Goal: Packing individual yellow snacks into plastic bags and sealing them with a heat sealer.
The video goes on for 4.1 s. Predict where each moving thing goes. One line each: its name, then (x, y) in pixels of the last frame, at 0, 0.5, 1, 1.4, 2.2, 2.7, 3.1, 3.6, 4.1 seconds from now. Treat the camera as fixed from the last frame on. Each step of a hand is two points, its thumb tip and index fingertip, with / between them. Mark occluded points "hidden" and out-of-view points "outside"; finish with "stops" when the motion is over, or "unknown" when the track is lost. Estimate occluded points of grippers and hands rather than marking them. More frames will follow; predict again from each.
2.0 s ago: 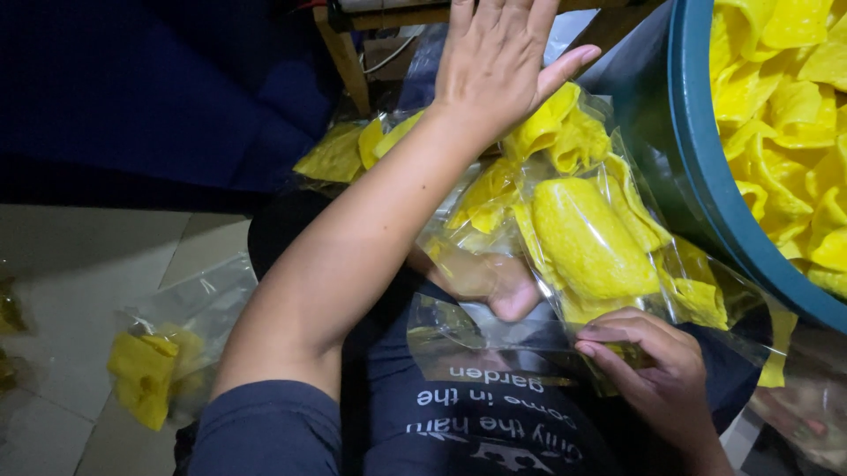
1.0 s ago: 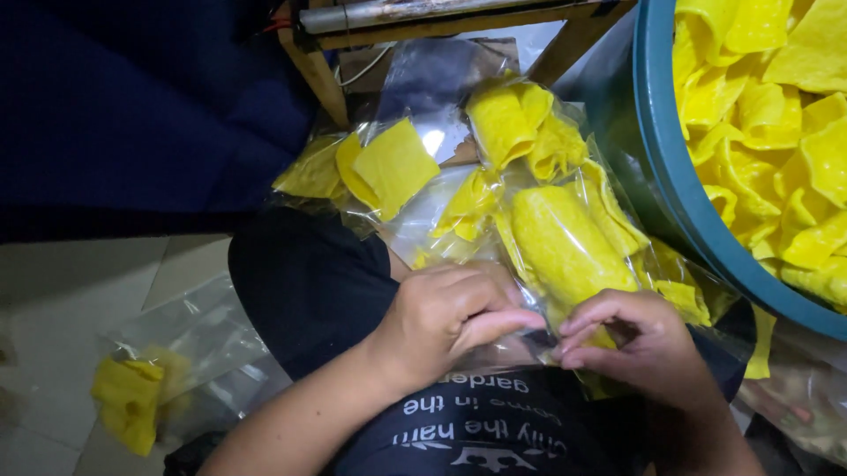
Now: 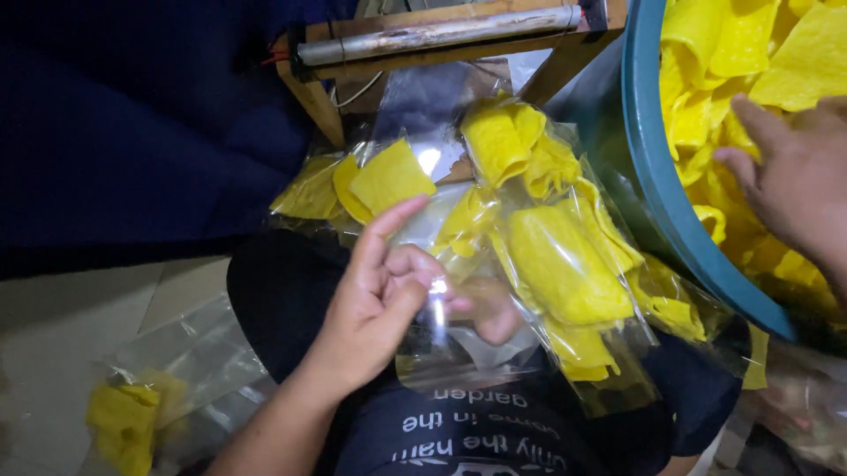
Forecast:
clear plastic bag: (457, 297) (530, 253) (525, 255) (458, 297) (460, 299) (460, 294) (462, 293) (461, 295) (441, 388)
left hand: (425, 276)/(420, 205) (482, 284)/(499, 279) (485, 293)/(490, 302) (385, 255)/(393, 250) (398, 248)/(407, 245) (400, 247)/(410, 245) (401, 248)/(410, 246) (400, 248)/(409, 246) (406, 368)/(409, 387)

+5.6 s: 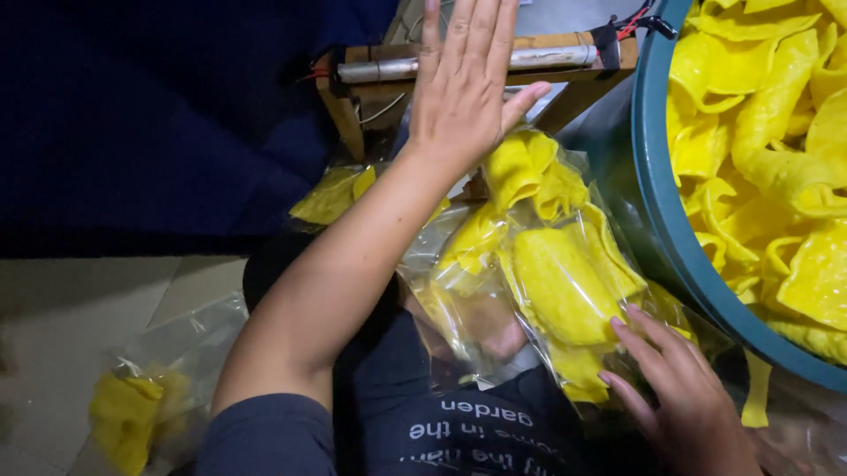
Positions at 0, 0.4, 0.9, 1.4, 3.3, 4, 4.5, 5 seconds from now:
clear plastic bag: (463, 311) (463, 311) (463, 311) (459, 316) (479, 331) (459, 260) (483, 284) (511, 288)
curled yellow cracker: hidden hidden hidden hidden hidden hidden (596, 271) (568, 285)
left hand: (554, 85)/outside (563, 105)/(512, 1) (616, 163)/(574, 40) (434, 373)/(448, 343) (431, 274)/(420, 238) (391, 258)/(396, 245) (472, 240)/(489, 223) (482, 279)/(495, 247)
right hand: (605, 379)/(616, 323) (608, 371)/(617, 318) (605, 379)/(613, 329) (783, 372)/(780, 340) (724, 91)/(741, 80) unknown

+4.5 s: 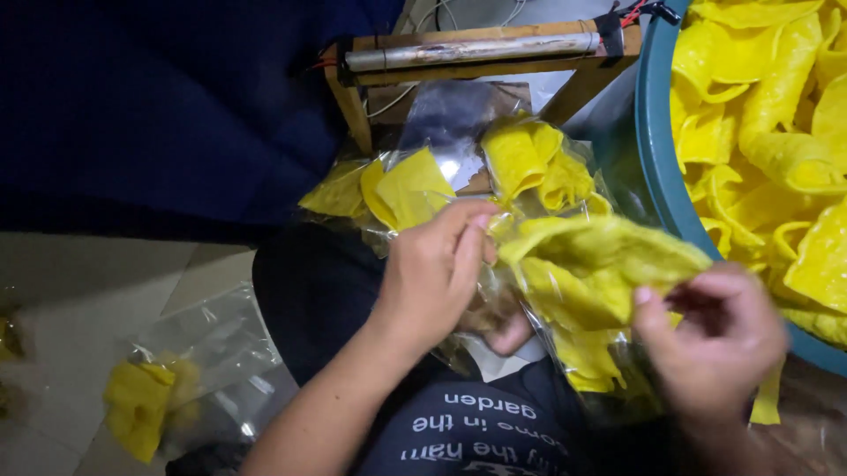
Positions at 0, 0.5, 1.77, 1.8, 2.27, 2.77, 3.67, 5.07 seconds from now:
clear plastic bag: (490, 264) (512, 267) (548, 313) (548, 316) (546, 321) (505, 323) (533, 308) (499, 230)
curled yellow cracker: (602, 258) (574, 272) (558, 310) (554, 312) (563, 322) (513, 324) (544, 301) (495, 223)
wide bubbly yellow cracker: (821, 258) (821, 258) (821, 258) (821, 258) (821, 258) (819, 263) (827, 236) hidden
left hand: (479, 223)/(496, 207) (489, 263)/(502, 232) (536, 331)/(558, 300) (539, 334)/(556, 305) (519, 330)/(555, 281) (515, 342)/(519, 279) (508, 346)/(510, 261) (471, 233)/(463, 157)
right hand: (645, 285)/(678, 294) (624, 325)/(656, 334) (589, 367)/(607, 345) (591, 374)/(610, 348) (604, 372)/(622, 362) (842, 297)/(844, 290) (571, 289)/(594, 272) (560, 175)/(541, 173)

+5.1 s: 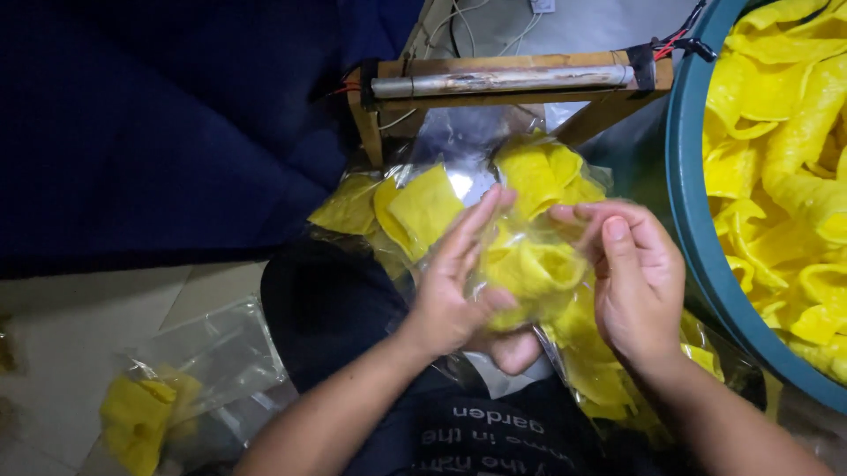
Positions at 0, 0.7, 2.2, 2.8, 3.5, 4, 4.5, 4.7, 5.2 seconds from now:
clear plastic bag: (529, 271) (519, 222) (508, 177) (507, 176) (505, 175) (503, 178) (517, 187) (518, 180) (515, 178)
curled yellow cracker: (532, 271) (515, 223) (504, 187) (503, 184) (501, 185) (498, 188) (510, 196) (512, 191) (510, 187)
left hand: (513, 288)/(500, 199) (455, 203)/(437, 186) (452, 114)/(448, 113) (449, 112)/(443, 109) (447, 111)/(445, 110) (445, 109)/(445, 109) (459, 114)/(458, 117) (459, 105)/(460, 112) (457, 102)/(456, 109)
right hand: (601, 224)/(578, 217) (601, 188)/(641, 182) (581, 99)/(582, 103) (581, 98)/(582, 101) (577, 97)/(579, 100) (580, 100)/(581, 102) (592, 108)/(593, 114) (589, 103)/(590, 107) (590, 96)/(591, 99)

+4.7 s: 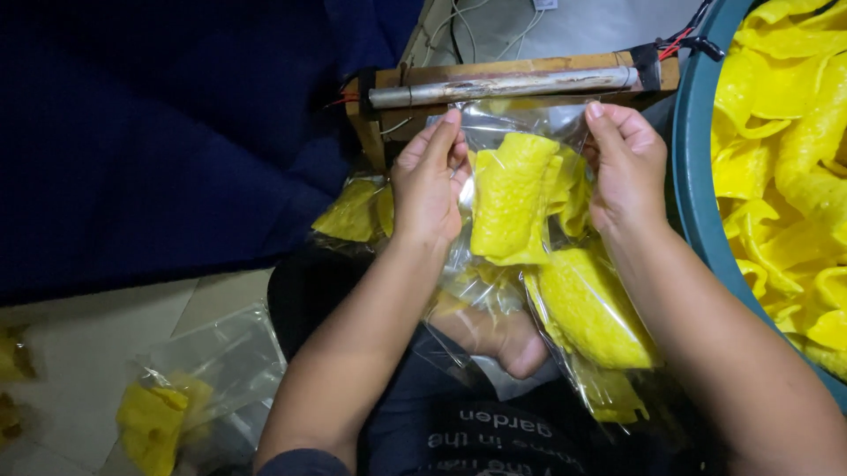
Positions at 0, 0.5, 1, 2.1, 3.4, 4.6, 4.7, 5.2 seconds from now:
clear plastic bag: (519, 188) (516, 185) (553, 226) hidden hidden hidden hidden hidden
curled yellow cracker: (512, 198) (511, 194) (546, 226) hidden hidden hidden hidden hidden
clear bag with broad yellow cracker: (593, 308) (593, 308) (593, 308) (593, 308) (525, 330) (535, 333) (522, 309) (517, 280)
left hand: (456, 114)/(457, 120) (454, 111)/(454, 118) (532, 259)/(529, 256) (298, 326)/(423, 333) (484, 361)/(531, 306) (464, 288)/(472, 287) (437, 277)/(442, 271) (439, 266)/(423, 250)
right hand: (590, 107)/(591, 111) (590, 100)/(591, 102) (634, 240)/(618, 197) (651, 401)/(641, 350) (568, 316)/(554, 288) (637, 270)/(612, 264) (629, 258)/(605, 257) (607, 250)/(631, 248)

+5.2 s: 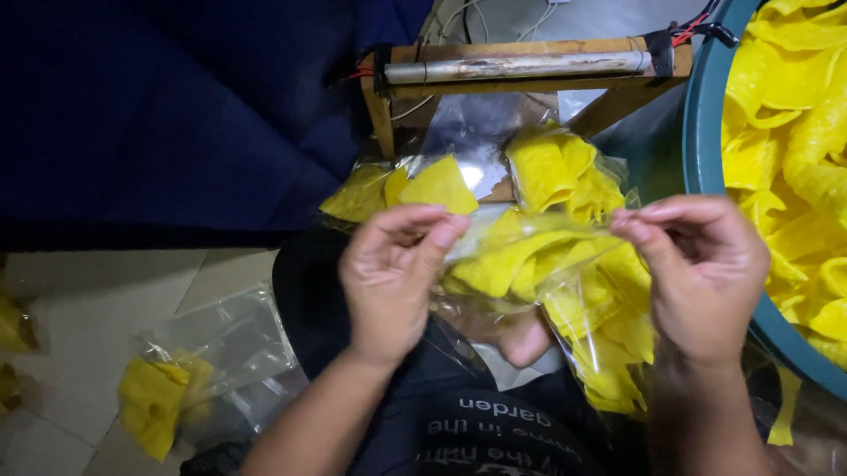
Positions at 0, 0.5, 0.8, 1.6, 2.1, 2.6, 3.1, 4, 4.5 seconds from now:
clear bag with broad yellow cracker: (529, 258) (517, 224) (513, 200) (526, 164) (525, 163) (524, 161) (523, 168) (556, 305) (526, 322)
left hand: (457, 231)/(442, 215) (443, 210)/(443, 182) (440, 190)/(443, 184) (467, 99)/(468, 102) (465, 93)/(465, 97) (465, 91)/(465, 95) (464, 96)/(464, 103) (570, 367)/(529, 245) (512, 353)/(510, 292)
right hand: (623, 225)/(647, 223) (599, 201)/(584, 174) (573, 172)/(581, 177) (596, 86)/(599, 89) (598, 84)/(600, 87) (597, 83)/(601, 87) (603, 94)/(606, 97) (558, 377)/(595, 278) (532, 358)/(572, 285)

